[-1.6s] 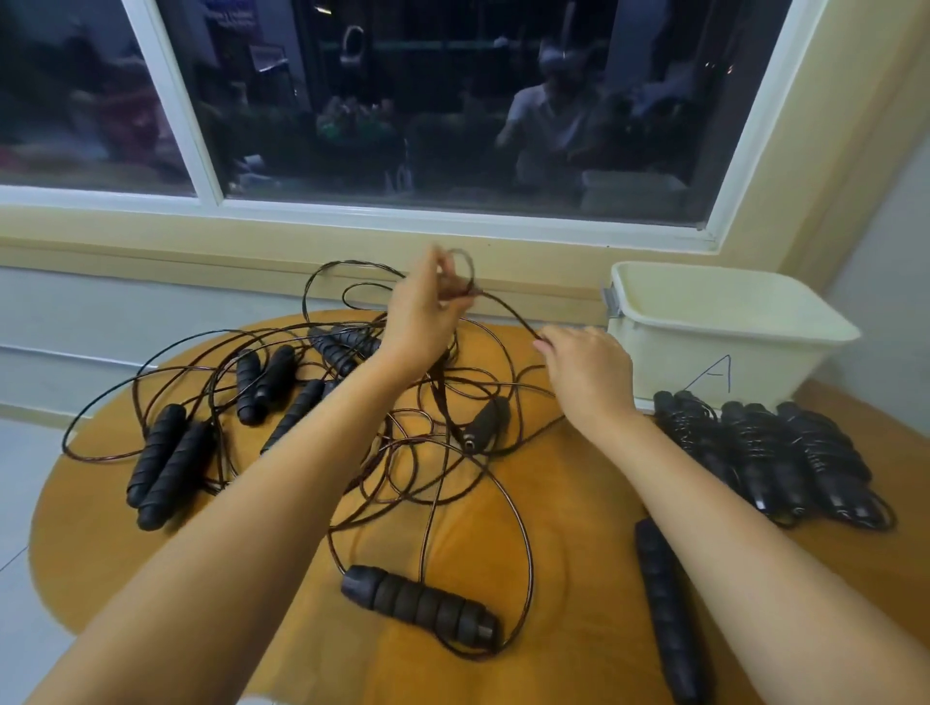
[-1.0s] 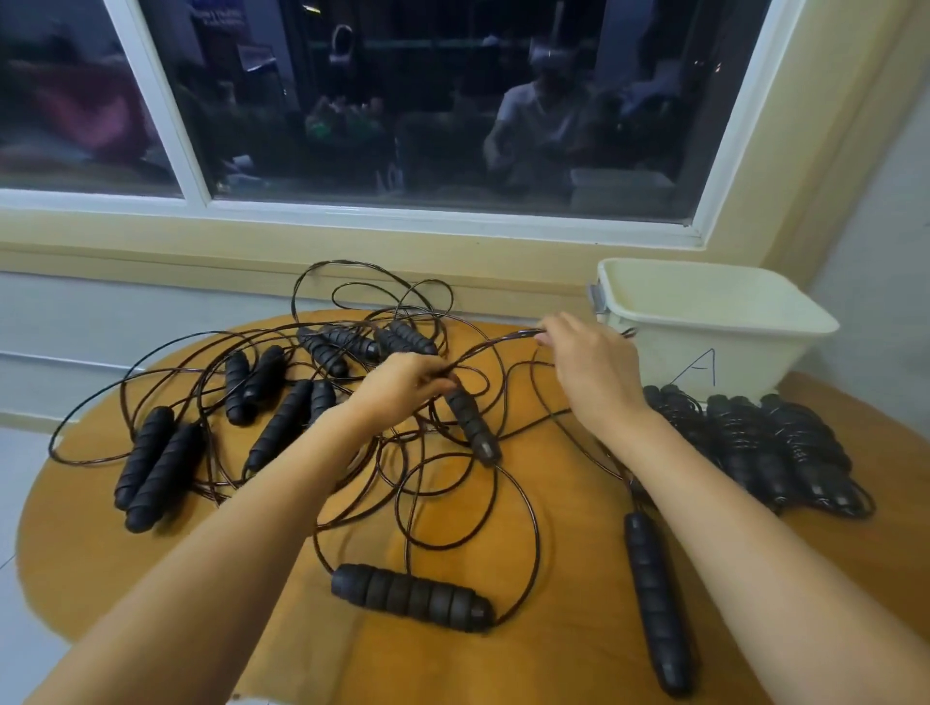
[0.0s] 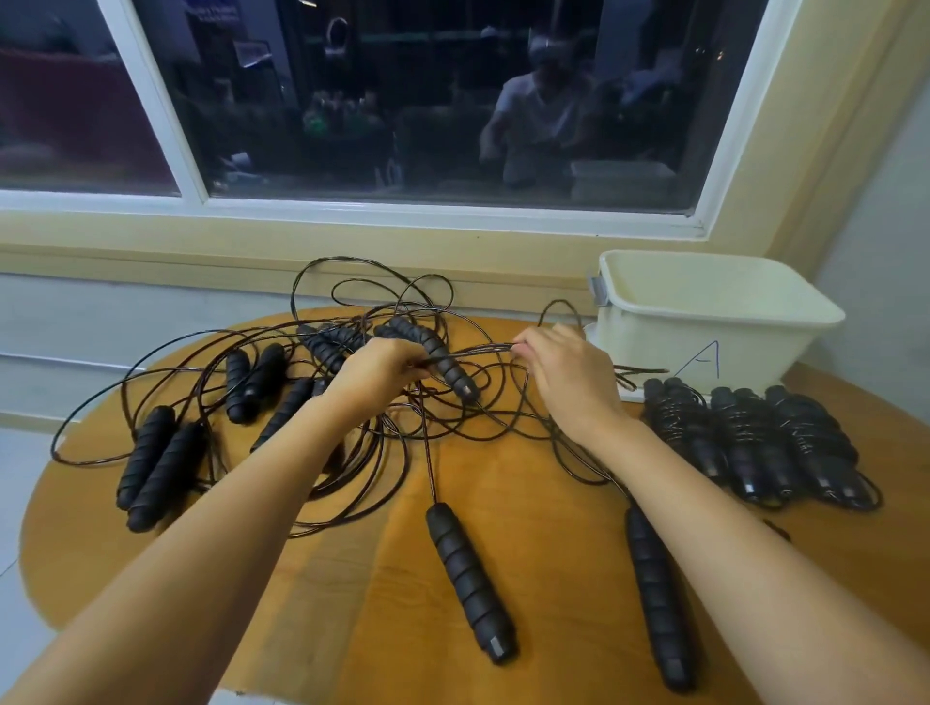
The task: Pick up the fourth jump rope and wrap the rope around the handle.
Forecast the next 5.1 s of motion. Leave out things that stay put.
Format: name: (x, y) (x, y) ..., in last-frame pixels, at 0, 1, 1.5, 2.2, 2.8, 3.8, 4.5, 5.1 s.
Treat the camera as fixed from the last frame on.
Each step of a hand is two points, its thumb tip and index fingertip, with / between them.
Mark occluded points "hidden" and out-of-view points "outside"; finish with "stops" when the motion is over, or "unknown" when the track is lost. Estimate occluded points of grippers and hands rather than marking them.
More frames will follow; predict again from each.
black jump rope with foam handles: (581, 443) (597, 475) (605, 490) (616, 483) (634, 509) (655, 522) (631, 528) (647, 539)
left hand: (423, 370)/(431, 368) (396, 307)/(399, 311) (485, 327)/(487, 327) (500, 256)/(511, 216) (508, 384)/(517, 387) (467, 333)/(465, 321) (482, 402)/(490, 407) (372, 327)/(374, 332)
right hand: (515, 345)/(514, 354) (569, 294)/(560, 307) (508, 354)/(516, 286) (573, 351)/(575, 387) (633, 378)/(621, 369) (654, 578)/(692, 515) (630, 576)/(646, 490) (639, 396)/(629, 400)

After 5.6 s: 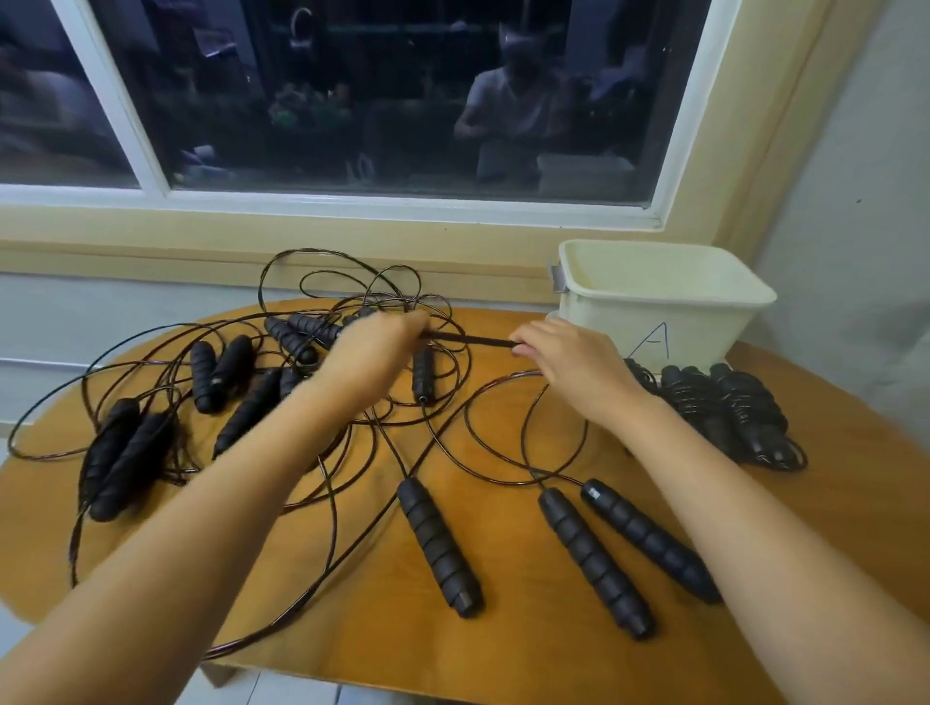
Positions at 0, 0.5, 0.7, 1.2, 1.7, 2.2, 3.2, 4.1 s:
black jump rope with foam handles: (589, 509) (588, 513) (585, 515) (617, 431) (574, 450) (626, 490) (583, 528) (478, 516)
left hand: (407, 334)/(419, 325) (467, 353)/(454, 267) (476, 321)/(465, 320) (364, 273)/(358, 292) (436, 383)/(449, 348) (588, 436)/(564, 405) (600, 573)/(553, 481) (472, 551)/(476, 470)
right hand: (519, 348)/(515, 345) (515, 331)/(521, 343) (506, 325)/(504, 323) (582, 337)/(583, 352) (539, 388)/(537, 393) (630, 478)/(661, 439) (617, 494)/(622, 484) (540, 520)/(535, 514)

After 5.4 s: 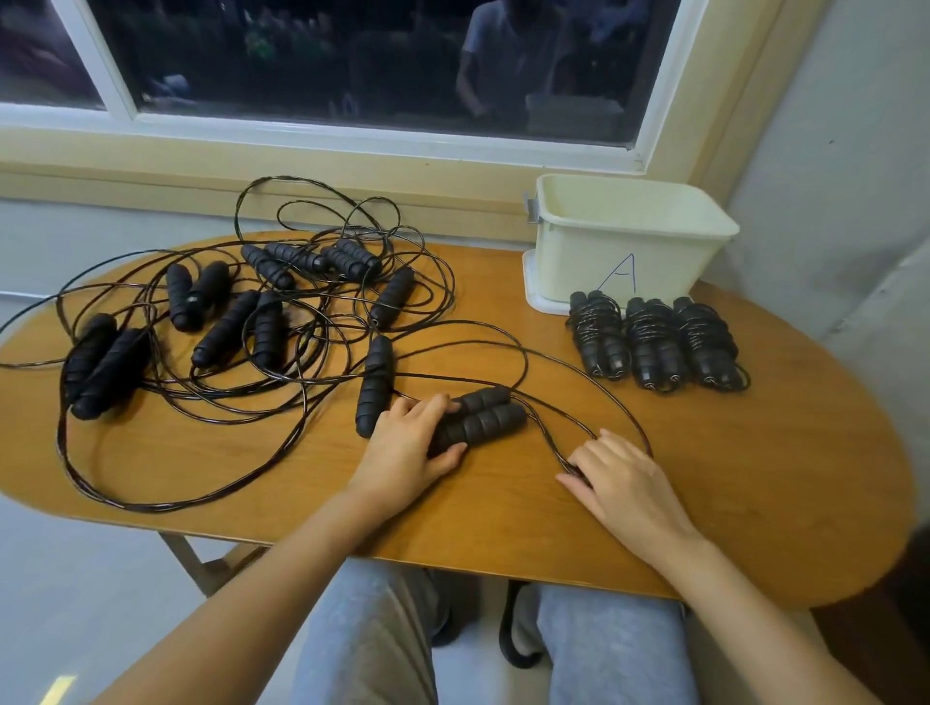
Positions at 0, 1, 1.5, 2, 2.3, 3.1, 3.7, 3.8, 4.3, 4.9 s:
black jump rope with foam handles: (472, 422) (471, 423) (471, 420) (476, 434) (492, 421) (474, 330) (502, 348) (505, 351) (459, 308) (509, 397)
left hand: (465, 444)/(459, 402) (453, 452)/(462, 393) (456, 442)/(453, 383) (458, 458)/(459, 393) (468, 449)/(480, 369) (464, 360)/(443, 283) (517, 365)/(494, 322) (521, 375)/(488, 331) (470, 334)/(442, 274) (515, 430)/(498, 348)
right hand: (559, 481)/(571, 474) (498, 532)/(498, 511) (559, 457)/(564, 468) (548, 451)/(562, 460) (548, 404)/(560, 421) (492, 383)/(479, 400) (488, 382)/(484, 407) (491, 390)/(484, 411) (526, 405)/(532, 438) (524, 324)/(542, 352)

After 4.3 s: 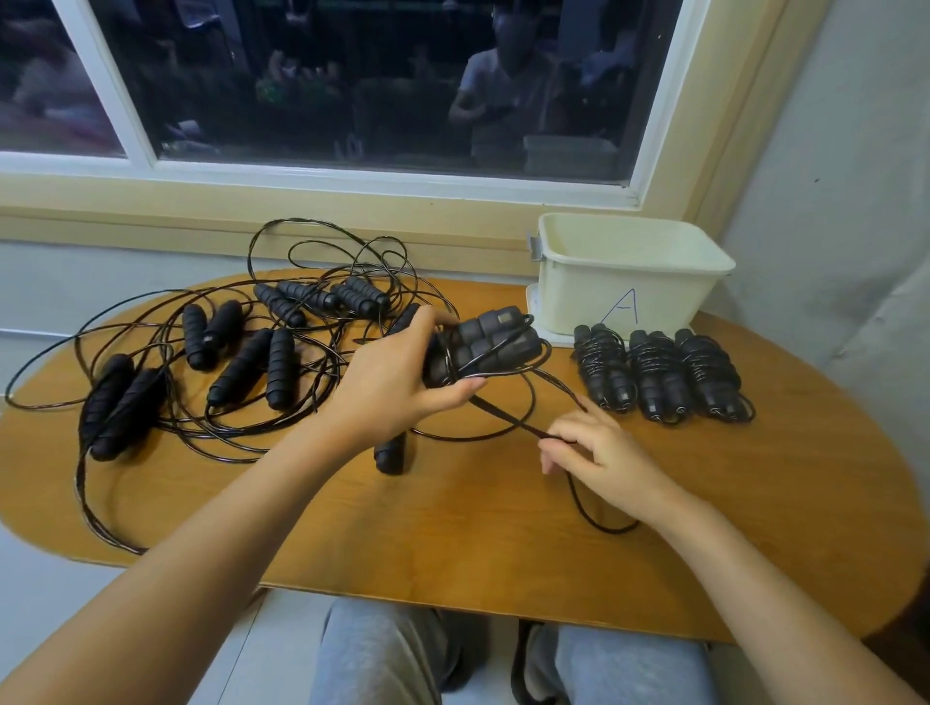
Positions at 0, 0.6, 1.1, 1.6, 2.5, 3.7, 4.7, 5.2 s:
black jump rope with foam handles: (472, 349) (521, 434) (478, 383) (468, 349) (465, 335) (476, 318) (502, 417) (474, 354)
left hand: (485, 376)/(455, 316) (529, 469)/(511, 388) (504, 417)/(447, 366) (497, 382)/(430, 324) (483, 348)/(424, 314) (498, 340)/(443, 285) (509, 445)/(478, 380) (506, 397)/(439, 337)
right hand: (539, 442)/(545, 474) (533, 361)/(552, 389) (512, 395)/(518, 412) (497, 435)/(503, 450) (528, 436)/(533, 424) (527, 422)/(518, 386) (515, 326)/(520, 355) (515, 385)/(505, 403)

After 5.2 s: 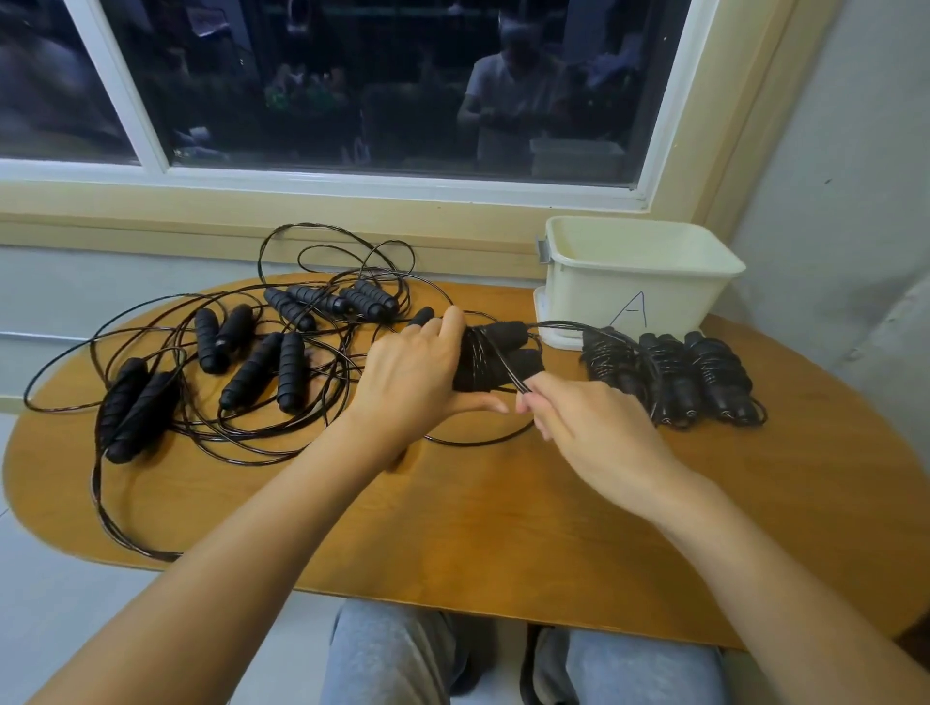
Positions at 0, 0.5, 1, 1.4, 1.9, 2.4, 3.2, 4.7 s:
black jump rope with foam handles: (484, 358) (497, 347) (503, 361) (493, 375) (540, 340) (546, 343) (563, 358) (539, 372)
left hand: (516, 401)/(448, 340) (528, 370)/(463, 327) (526, 376)/(473, 353) (445, 280)/(473, 364) (561, 430)/(503, 321) (529, 411)/(520, 397) (401, 395)/(390, 385) (524, 400)/(510, 375)
right hand: (525, 389)/(515, 406) (510, 411)/(498, 430) (513, 399)/(587, 310) unknown

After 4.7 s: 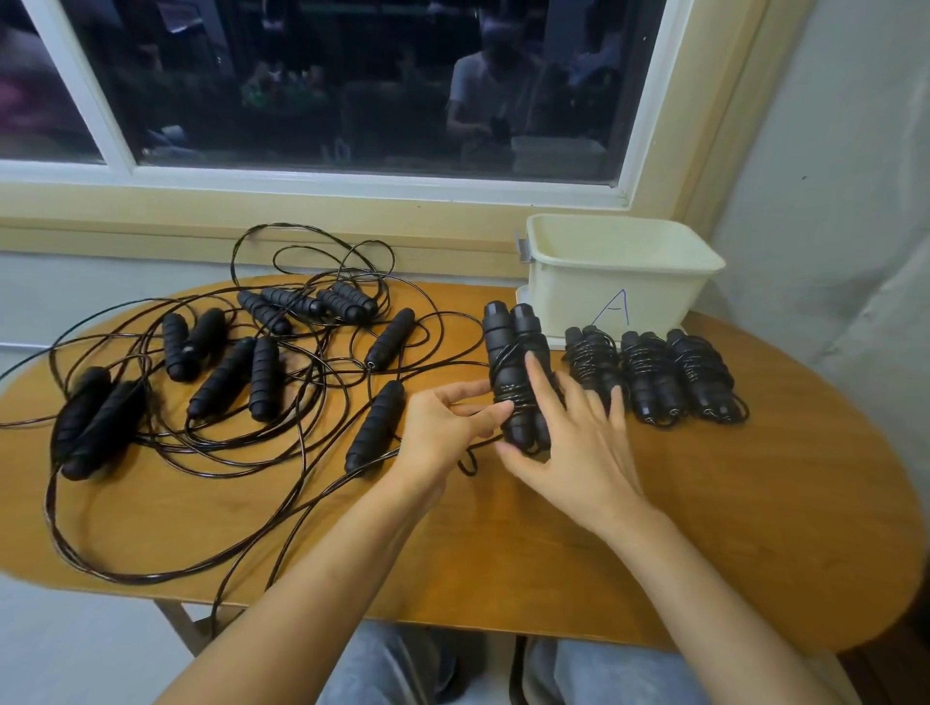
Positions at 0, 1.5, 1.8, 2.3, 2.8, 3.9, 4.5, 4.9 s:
black jump rope with foam handles: (519, 375) (550, 388) (530, 368) (507, 343) (509, 360) (514, 369) (521, 373) (510, 379)
left hand: (504, 404)/(490, 378) (374, 406)/(390, 347) (523, 393)/(510, 370) (508, 359)/(509, 347) (503, 377)/(492, 343) (502, 371)/(494, 349) (499, 372)/(503, 347) (498, 374)/(482, 352)
right hand: (497, 435)/(536, 345) (541, 427)/(567, 370) (520, 410)/(547, 356) (510, 373)/(525, 327) (502, 383)/(519, 346) (532, 385)/(536, 343) (493, 399)/(525, 352) (500, 397)/(525, 351)

